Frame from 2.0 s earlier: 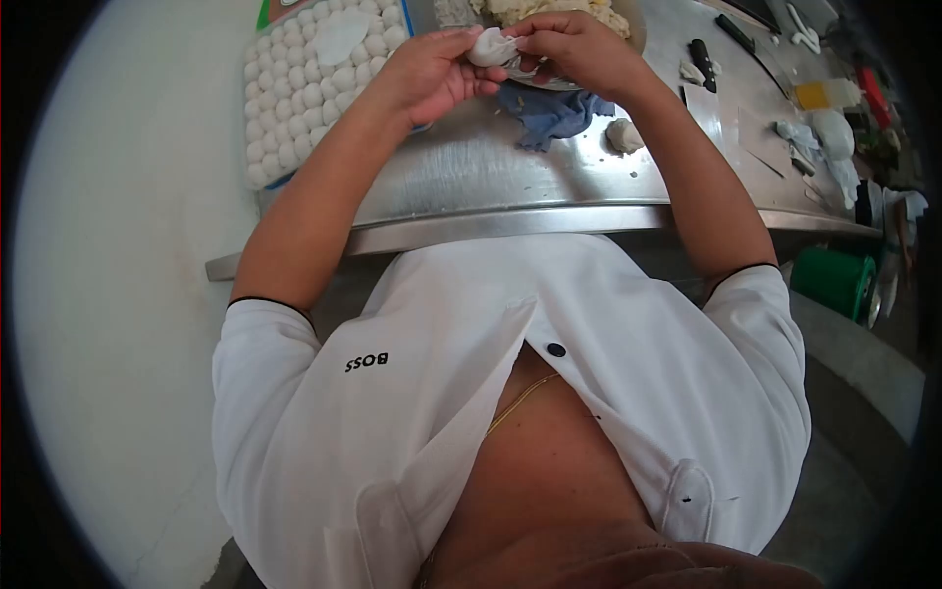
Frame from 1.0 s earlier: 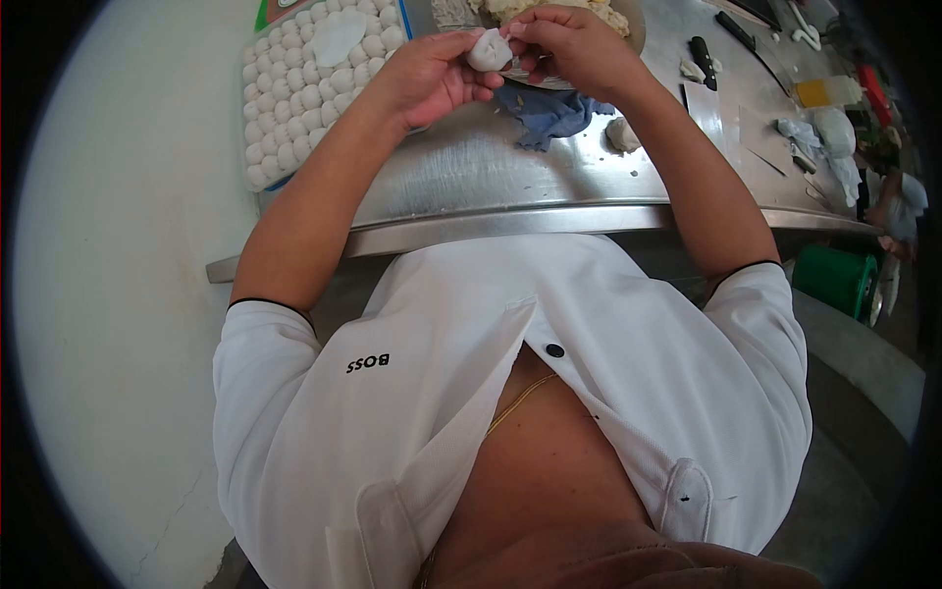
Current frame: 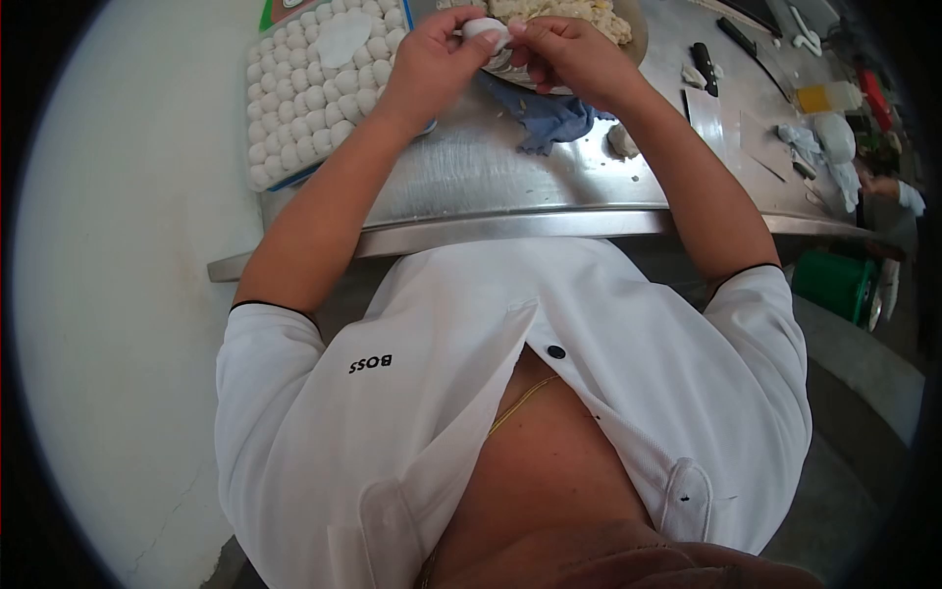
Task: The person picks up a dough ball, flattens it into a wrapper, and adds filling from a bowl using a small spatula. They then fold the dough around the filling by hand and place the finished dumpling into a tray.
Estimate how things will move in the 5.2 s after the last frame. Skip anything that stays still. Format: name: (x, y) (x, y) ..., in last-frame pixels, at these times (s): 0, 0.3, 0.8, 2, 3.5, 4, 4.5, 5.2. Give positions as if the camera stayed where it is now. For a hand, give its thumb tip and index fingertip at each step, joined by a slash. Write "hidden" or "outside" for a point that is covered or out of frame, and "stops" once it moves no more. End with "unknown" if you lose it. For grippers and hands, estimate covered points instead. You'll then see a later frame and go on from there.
white pleated dumpling: (486, 34) (496, 45) (498, 64) (398, 77) hidden (359, 123) stops
round dough wrapper / dumpling: (343, 38) (343, 38) (343, 38) (343, 38) (343, 38) (343, 38) (325, 53) (333, 79)
left hand: (485, 37)/(486, 20) (455, 7)/(482, 12) (494, 35)/(514, 49) (347, 71)/(332, 77) unknown
right hand: (516, 35)/(515, 56) (517, 35)/(517, 49) (514, 48)/(513, 61) (398, 80)/(398, 66) unknown

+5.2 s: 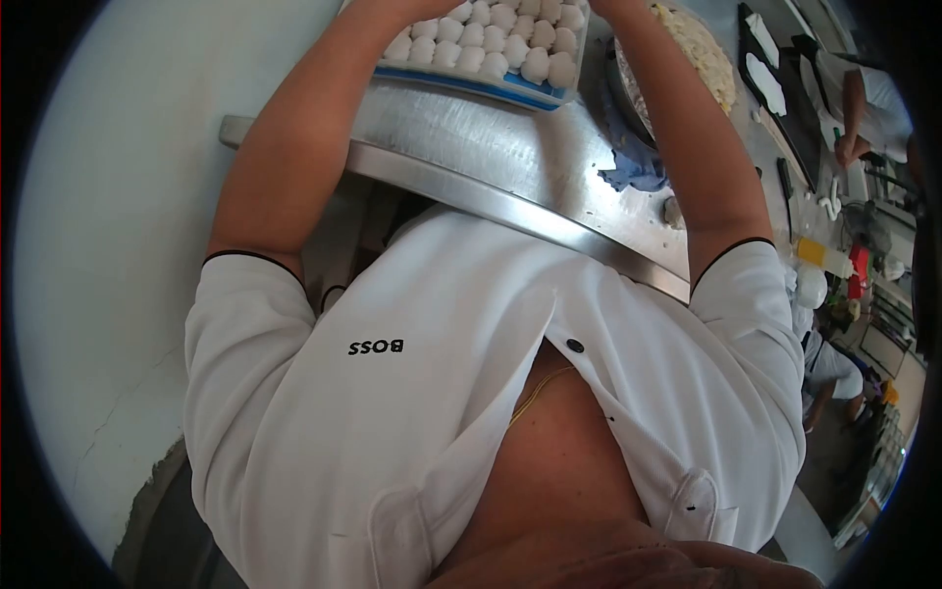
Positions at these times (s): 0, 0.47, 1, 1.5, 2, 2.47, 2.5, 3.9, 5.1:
round dough wrapper / dumpling: (513, 11) (526, 45) (502, 13) (484, 28) (488, 35) (484, 12) (484, 13) (533, 5) (603, 121)
left hand: outside outside/(570, 19) outside outside outside/(500, 8) outside outside (548, 12)/outside (627, 90)/(616, 99)
right hand: outside (551, 43)/(547, 40) (511, 72)/(521, 73) (502, 74)/(526, 79) (510, 69)/(525, 70) (497, 101)/(524, 99) (497, 101)/(525, 100) (688, 174)/(697, 156) (689, 145)/(681, 137)

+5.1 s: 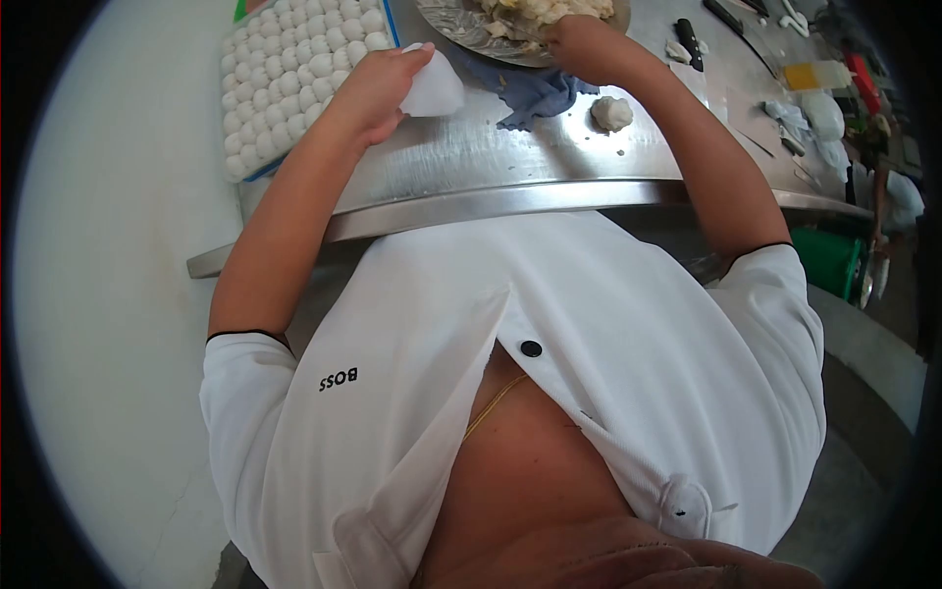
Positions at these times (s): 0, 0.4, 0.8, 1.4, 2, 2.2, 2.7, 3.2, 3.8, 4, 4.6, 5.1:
round dough wrapper / dumpling: (431, 85) (454, 77) (470, 71) (459, 75) (450, 47) (446, 38) (454, 48) (444, 39) (449, 35) (445, 32) (450, 23) (438, 19)
small metal spatula: (542, 46) (554, 54) (528, 58) (547, 53) (515, 53) (502, 59) (507, 57) (524, 55) (546, 30) (499, 31) (521, 36) hidden
left hand: (431, 44)/(439, 57) (449, 26)/(461, 40) (448, 18)/(463, 24) (445, 25)/(457, 34) (424, 6)/(454, 13) (419, 3)/(456, 2) (430, 6)/(457, 15) (417, 3)/(457, 4) (423, 1)/outside outside outside outside
right hand: (559, 40)/(552, 39) (571, 55)/(560, 49) (562, 77)/(547, 68) (585, 66)/(573, 54) (567, 87)/(552, 67) (559, 89)/(543, 67) (556, 86)/(539, 68) (566, 79)/(551, 67) (578, 45)/(569, 36) (554, 57)/(541, 48) (539, 51)/(546, 40) (462, 45)/(469, 25)

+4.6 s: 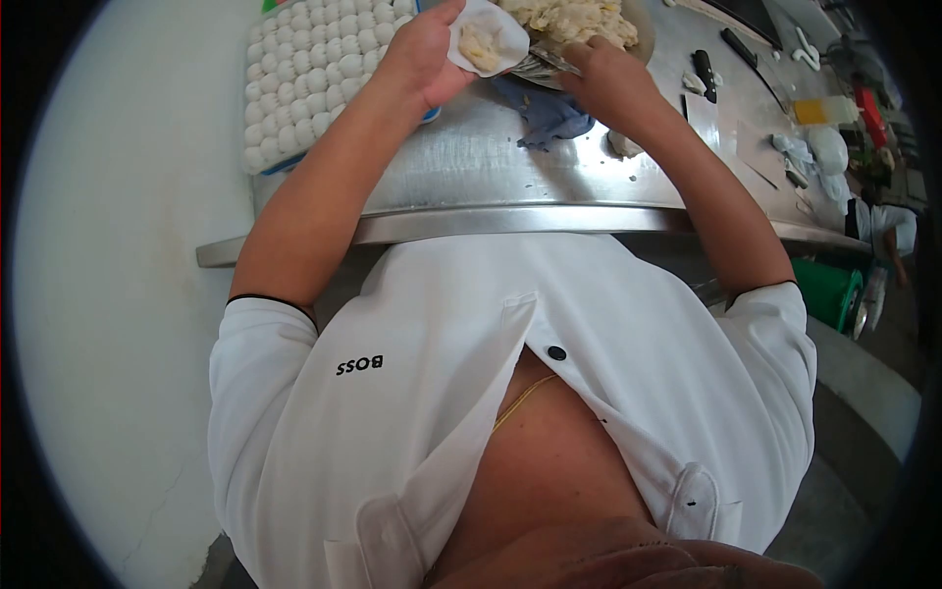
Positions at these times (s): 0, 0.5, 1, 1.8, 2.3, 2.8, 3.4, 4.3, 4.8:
round dough wrapper / dumpling: (486, 40) (477, 35) (499, 21) (491, 29) (499, 40) (501, 44) (506, 43) (511, 49) (513, 52)
left hand: outside/(495, 0) outside (489, 3)/(510, 7) (507, 22)/(508, 20) (511, 25)/(515, 32) (510, 30)/(514, 35) stops
right hand: (568, 76)/(575, 65) (498, 64)/(507, 45) (523, 33)/(526, 44) (521, 37)/(519, 40) (522, 40)/(519, 40) stops

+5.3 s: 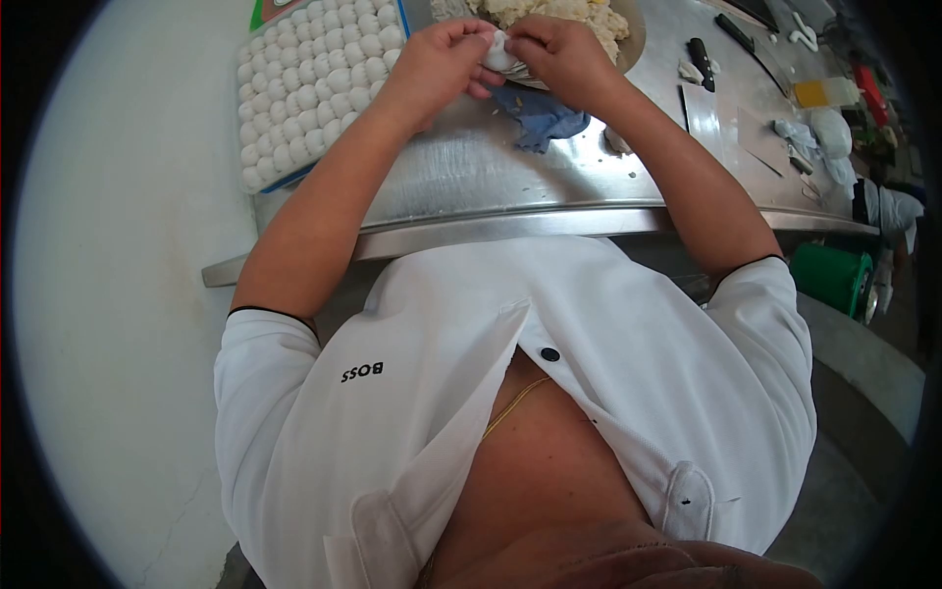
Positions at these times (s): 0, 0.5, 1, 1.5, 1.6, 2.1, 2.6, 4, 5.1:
round dough wrapper / dumpling: (499, 53) (492, 51) (491, 49) (492, 36) (495, 46) (503, 47) (437, 96) (364, 118) (415, 84)
left hand: (491, 32)/(494, 31) (475, 24)/(501, 36) (482, 26)/(502, 33) (481, 14)/(496, 13) (483, 19)/(508, 26) (492, 22)/(509, 29) (420, 69)/(444, 84) (351, 103)/(334, 95) (389, 100)/(366, 65)
right hand: (514, 39)/(512, 40) (510, 36)/(503, 41) (510, 35)/(506, 43) (508, 29)/(506, 36) (508, 38)/(505, 42) (524, 25)/(512, 38) (454, 93)/(461, 83) (357, 122)/(377, 114) (414, 84)/(424, 76)

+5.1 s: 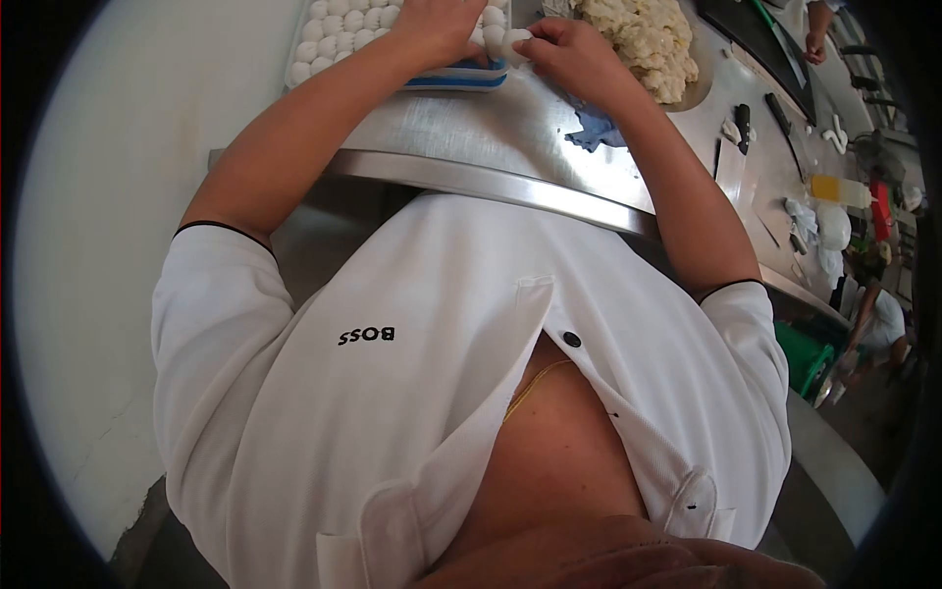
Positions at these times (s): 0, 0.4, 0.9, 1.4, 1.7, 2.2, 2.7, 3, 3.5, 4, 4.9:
round dough wrapper / dumpling: (514, 44) (500, 49) (459, 52) (452, 53) (451, 56) (446, 56) (453, 60) (453, 60) (453, 60) (453, 60) hidden
white paper towel: hidden hidden hidden hidden outside outside outside outside outside outside (643, 54)
left hand: (480, 48)/(472, 9) (469, 48)/(459, 10) (434, 53)/(431, 16) (432, 51)/(428, 17) (436, 42)/(440, 5) (443, 30)/(439, 4) outside outside outside outside (546, 31)/(533, 47)
right hand: (519, 42)/(524, 41) (503, 51)/(507, 39) (461, 54)/(469, 41) (451, 53)/(468, 48) (450, 54)/(471, 57) (453, 55)/(460, 53) outside outside outside outside (555, 66)/(573, 74)

